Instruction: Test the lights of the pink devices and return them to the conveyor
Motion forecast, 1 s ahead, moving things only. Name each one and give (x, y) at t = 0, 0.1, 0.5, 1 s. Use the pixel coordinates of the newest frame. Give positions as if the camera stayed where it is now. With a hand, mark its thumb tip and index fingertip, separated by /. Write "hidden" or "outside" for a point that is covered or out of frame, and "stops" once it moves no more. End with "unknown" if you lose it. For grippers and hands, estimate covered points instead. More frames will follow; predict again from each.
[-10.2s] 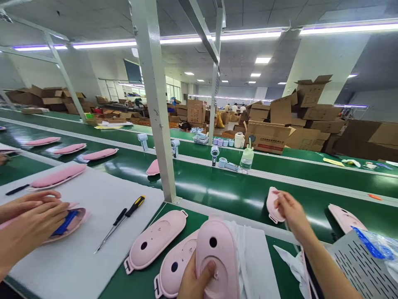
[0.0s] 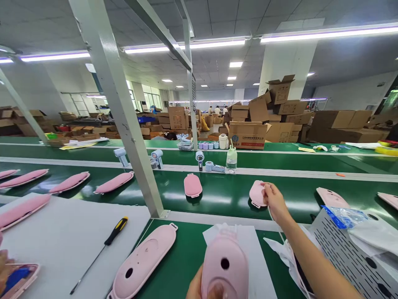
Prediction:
pink oval device: hidden (223, 260) (232, 251) (234, 254)
white charging cable plug: (262, 184) (254, 206) (254, 258) (256, 270)
right hand: (261, 183)/(258, 186) (253, 202)/(249, 209) (250, 255)/(247, 272) (249, 267)/(248, 286)

